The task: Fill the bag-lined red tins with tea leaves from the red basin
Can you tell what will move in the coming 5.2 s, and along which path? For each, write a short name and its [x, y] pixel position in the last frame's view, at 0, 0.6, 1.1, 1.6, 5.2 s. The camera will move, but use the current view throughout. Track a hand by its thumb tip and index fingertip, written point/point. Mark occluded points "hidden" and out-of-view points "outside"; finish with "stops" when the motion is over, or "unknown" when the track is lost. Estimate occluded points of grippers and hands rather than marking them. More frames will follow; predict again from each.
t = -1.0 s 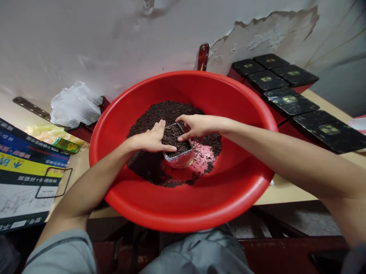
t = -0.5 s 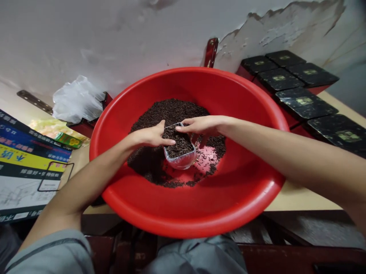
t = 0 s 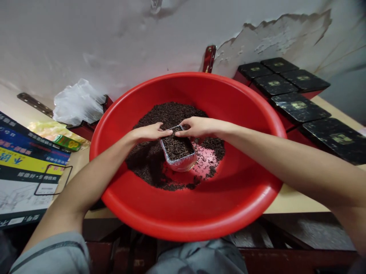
red tea tin: [180, 155] [180, 153] [178, 153] [181, 158] [171, 173]
clear plastic liner bag: [181, 162] [181, 162] [180, 162] [180, 148] [176, 142]
left hand: [174, 132]/[166, 124] [173, 155]/[164, 120] [168, 125]/[173, 145] [175, 123]/[159, 135] [169, 147]/[173, 144]
right hand: [176, 137]/[179, 132] [180, 144]/[177, 111] [180, 121]/[178, 145] [173, 122]/[173, 124] unknown

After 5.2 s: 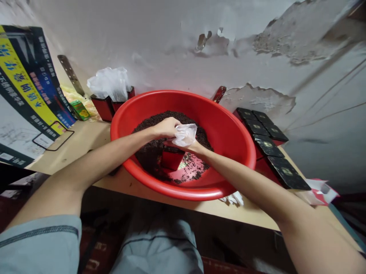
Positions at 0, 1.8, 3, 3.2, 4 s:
red tea tin: [172, 158] [172, 170] [176, 163] [182, 164] [182, 161]
clear plastic liner bag: [184, 135] [170, 159] [182, 149] [188, 148] [185, 151]
left hand: [179, 137]/[181, 137] [177, 140]/[180, 137] [182, 165]/[185, 137] [186, 166]/[184, 138] [174, 161]/[186, 152]

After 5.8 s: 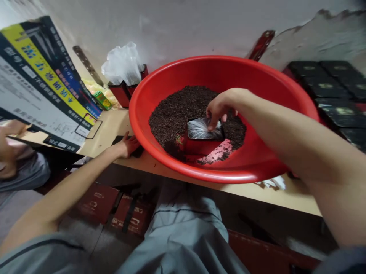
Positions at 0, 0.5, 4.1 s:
red tea tin: [204, 140] [204, 140] outside
black tin lid: [128, 145] [136, 147] outside
left hand: [131, 156]/[145, 146] [126, 155]/[133, 144] [193, 148]/[216, 129]
right hand: [207, 131]/[214, 124] [207, 132]/[212, 125] outside

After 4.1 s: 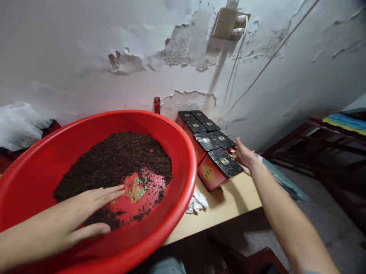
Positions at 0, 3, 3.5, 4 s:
red tea tin: hidden [135, 194] [138, 190] [140, 188]
clear plastic liner bag: hidden [134, 159] [138, 168] [137, 174]
left hand: [101, 225]/[122, 190] [110, 163]/[115, 158] [119, 193]/[124, 167] [123, 199]/[141, 172]

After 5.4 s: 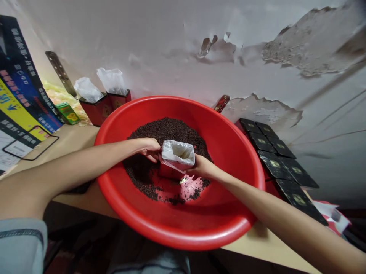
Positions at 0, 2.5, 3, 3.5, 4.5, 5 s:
red tea tin: [175, 164] [160, 169] stops
clear plastic liner bag: [178, 154] [159, 163] stops
left hand: [162, 156]/[164, 158] [155, 150]/[155, 150] [154, 149]/[156, 146] [160, 150]/[163, 143] [153, 143]/[156, 134] [153, 140]/[157, 133]
right hand: [184, 172]/[181, 159] [197, 153]/[210, 148] unknown

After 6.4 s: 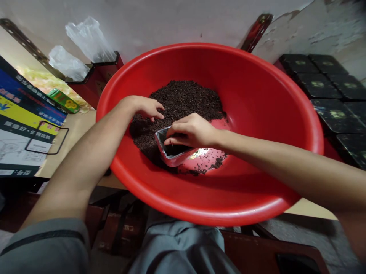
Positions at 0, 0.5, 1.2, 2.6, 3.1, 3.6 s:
right hand: [166, 144]/[166, 139] [169, 138]/[160, 125] [209, 94]/[223, 78] [203, 95]/[206, 96] [204, 75]/[206, 77] [176, 101]/[177, 98]

